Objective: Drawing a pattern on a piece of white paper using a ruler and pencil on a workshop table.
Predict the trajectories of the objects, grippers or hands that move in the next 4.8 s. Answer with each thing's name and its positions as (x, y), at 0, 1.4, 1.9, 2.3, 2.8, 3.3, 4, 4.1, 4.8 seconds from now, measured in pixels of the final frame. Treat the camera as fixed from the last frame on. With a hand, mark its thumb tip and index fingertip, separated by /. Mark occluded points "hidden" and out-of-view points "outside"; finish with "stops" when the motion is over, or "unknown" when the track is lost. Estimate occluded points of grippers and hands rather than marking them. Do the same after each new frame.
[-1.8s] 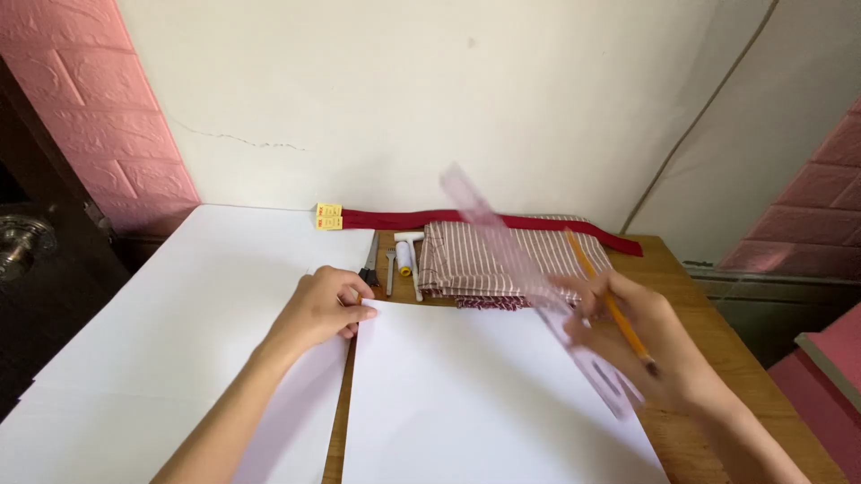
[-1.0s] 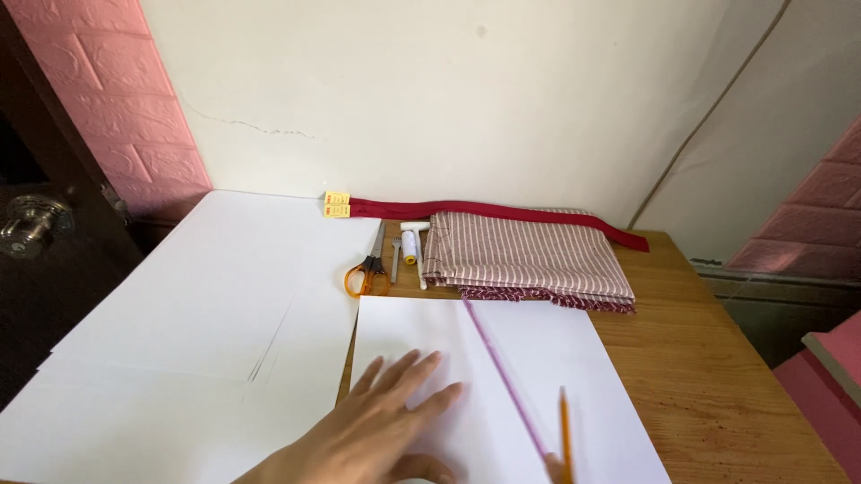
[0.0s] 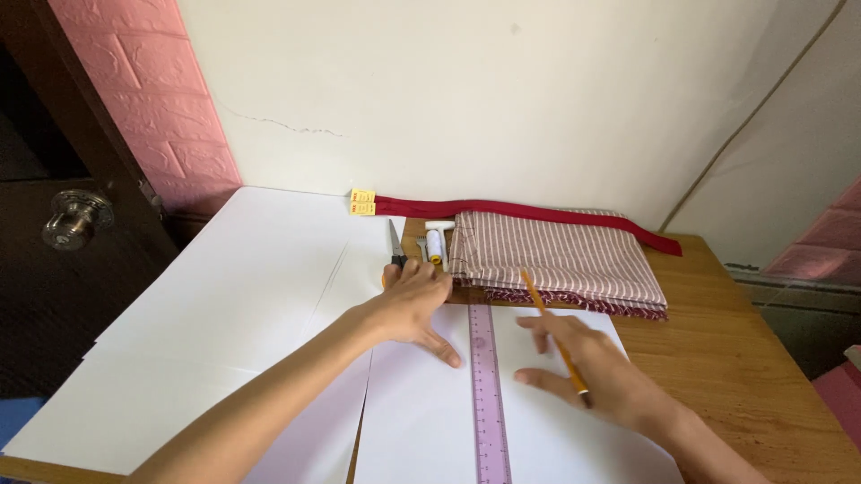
transparent purple ruler: (487, 397) (499, 380) (492, 377) (494, 368) (498, 374) (500, 378) (506, 382) (510, 383) (515, 398)
orange pencil: (556, 336) (554, 277) (587, 244) (547, 262) (539, 290) (545, 287) (646, 291) (668, 305) (687, 351)
white sheet of paper: (511, 401) (511, 383) (509, 378) (517, 346) (513, 351) (509, 344) (514, 343) (522, 353) (540, 400)
left hand: (460, 371)/(442, 303) (506, 295)/(464, 290) (498, 287)/(464, 285) (498, 269)/(468, 247) (507, 307)/(484, 260) (517, 371)/(498, 295) (503, 354)/(492, 283) (491, 332)/(473, 271) outside/(541, 417)
right hand: (522, 380)/(523, 334) (523, 321)/(544, 297) (553, 275)/(568, 263) (518, 291)/(532, 276) (513, 311)/(519, 296) (515, 309)/(525, 273) (597, 310)/(632, 303) (617, 319)/(649, 315) (637, 364)/(677, 362)

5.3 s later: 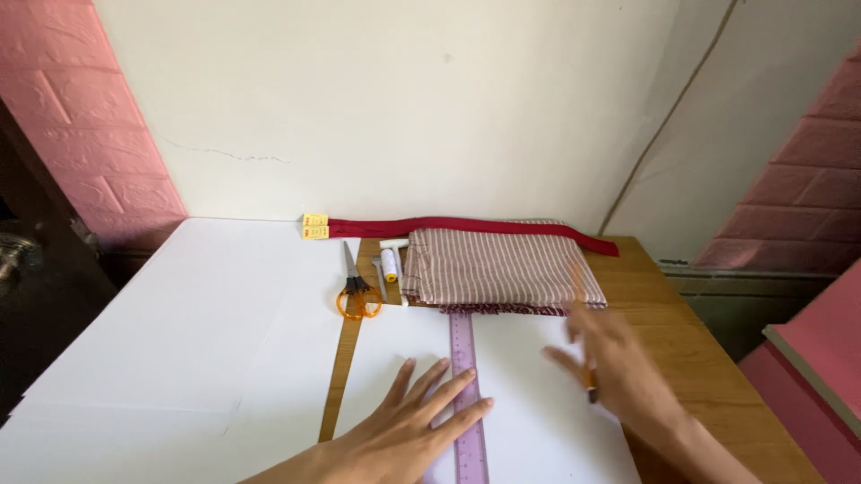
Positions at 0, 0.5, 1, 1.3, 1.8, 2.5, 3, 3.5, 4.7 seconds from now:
orange pencil: (585, 333) (515, 332) (552, 283) (546, 288) (526, 240) (594, 170) (471, 224) (584, 266) (597, 379)
white sheet of paper: (484, 401) (472, 399) (477, 388) (477, 388) (477, 388) (477, 388) (477, 388) (477, 388) (515, 381)
folded striped fabric: (502, 268) (502, 268) (497, 270) (503, 268) (496, 257) (509, 212) (321, 188) (141, 189) (227, 289)
left hand: outside/(487, 406) outside/(479, 388) (443, 317)/(435, 295) (445, 324)/(439, 284) (502, 406)/(487, 358) (362, 205)/(466, 260) (289, 174)/(300, 170) (154, 181)/(155, 177) (410, 323)/(402, 299)
right hand: (546, 357)/(552, 311) (490, 357)/(487, 306) (529, 321)/(532, 278) (533, 307)/(544, 299) (525, 269)/(526, 256) (571, 207)/(581, 176) (460, 252)/(478, 260) (527, 295)/(577, 292) (563, 413)/(548, 350)

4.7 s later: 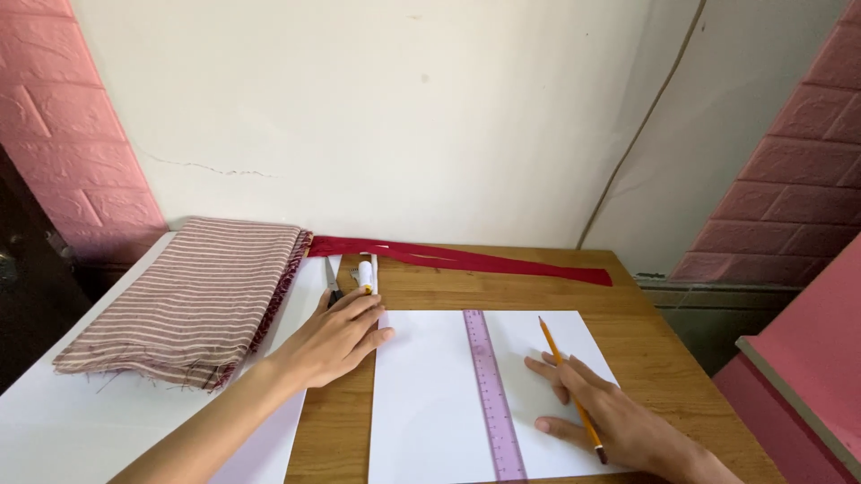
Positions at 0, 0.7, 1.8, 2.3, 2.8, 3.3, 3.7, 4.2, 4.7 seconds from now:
transparent purple ruler: (491, 397) (484, 396) (472, 381) (473, 387) (473, 387) (471, 390) (471, 389) (468, 382) (462, 371)
orange pencil: (572, 390) (506, 423) (497, 412) (569, 312) (533, 348) (532, 348) (533, 347) (527, 345) (526, 347)
white sheet of paper: (491, 393) (499, 382) (483, 349) (484, 350) (473, 347) stops
left hand: (387, 336)/(382, 312) (457, 458)/(461, 381) (455, 397)/(457, 338) (453, 396)/(461, 343) (455, 406)/(460, 342) (471, 435)/(465, 336) (469, 438)/(465, 337) (474, 432)/(463, 333) (464, 427)/(459, 329)
right hand: (538, 425)/(525, 362) outside/(479, 431) (463, 474)/(456, 386) (542, 308)/(526, 321) (502, 370)/(502, 337) (500, 371)/(511, 354) (501, 371)/(507, 345) (496, 369)/(514, 355) (494, 366)/(494, 334)

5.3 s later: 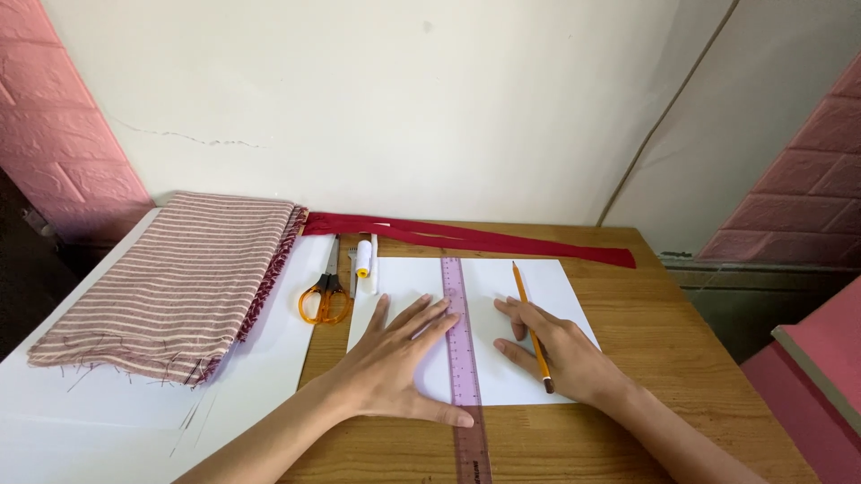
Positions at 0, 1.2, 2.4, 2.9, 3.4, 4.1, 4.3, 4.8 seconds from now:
orange pencil: (531, 327) (531, 327) (530, 328) (530, 329) (553, 306) (525, 258) stops
right hand: (498, 348)/(522, 341) (500, 347)/(504, 329) (499, 348)/(503, 325) (497, 349)/(519, 342) (532, 299)/(511, 296) (506, 232)/(510, 261) (501, 235)/(506, 261) (499, 237)/(505, 263)

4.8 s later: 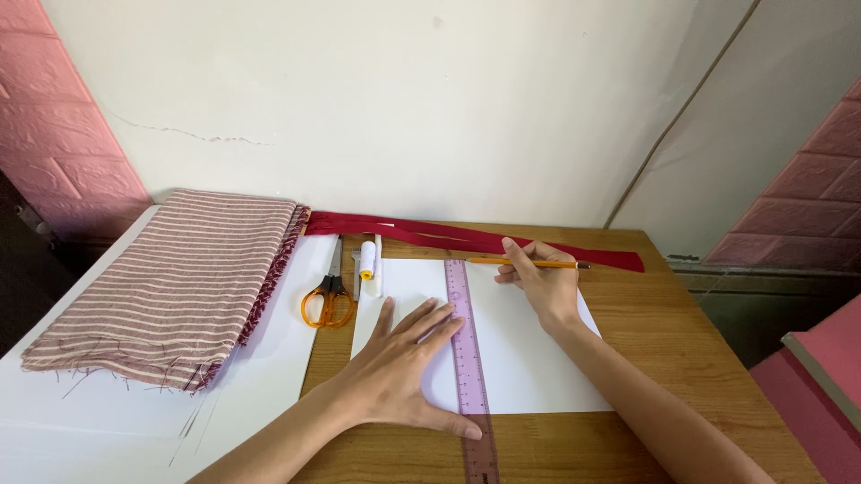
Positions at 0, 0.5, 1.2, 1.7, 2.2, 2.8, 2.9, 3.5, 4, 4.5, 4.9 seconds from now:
orange pencil: (527, 263) (526, 266) (537, 302) (553, 355) (584, 425) (612, 415) (613, 342) (533, 260) (531, 263) (545, 291) (557, 321)
right hand: (506, 240)/(512, 267) (501, 247)/(510, 274) (504, 280)/(516, 314) (512, 332)/(532, 365) (532, 398)/(557, 438) (565, 379)/(578, 422) (587, 302)/(578, 329) (515, 234)/(507, 255) (509, 237)/(503, 258) (523, 264)/(511, 292) (530, 292)/(519, 325)

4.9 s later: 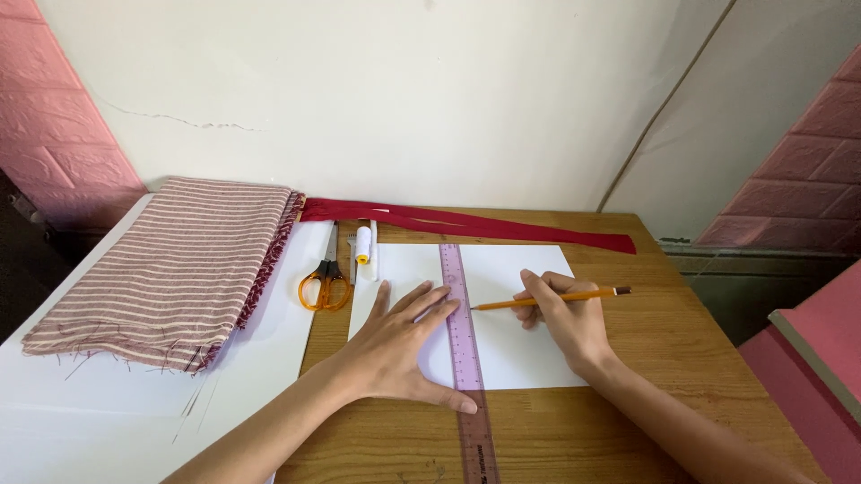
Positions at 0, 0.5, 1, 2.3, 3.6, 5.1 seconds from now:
transparent purple ruler: (464, 358) (464, 361) (461, 366) (395, 364) (382, 416) (292, 368)
orange pencil: (552, 298) (579, 365) (592, 323) (536, 320) (502, 299) (562, 309)
left hand: (467, 413)/(458, 298) (465, 412)/(456, 297) (460, 421)/(455, 307) (439, 440)/(407, 377) (395, 382)/(376, 348) (298, 281)/(318, 282)
right hand: (525, 272)/(514, 305) (543, 333)/(530, 370) (564, 303)/(538, 314) (538, 321)/(522, 309) (318, 293)/(345, 301) (533, 346)/(531, 304)

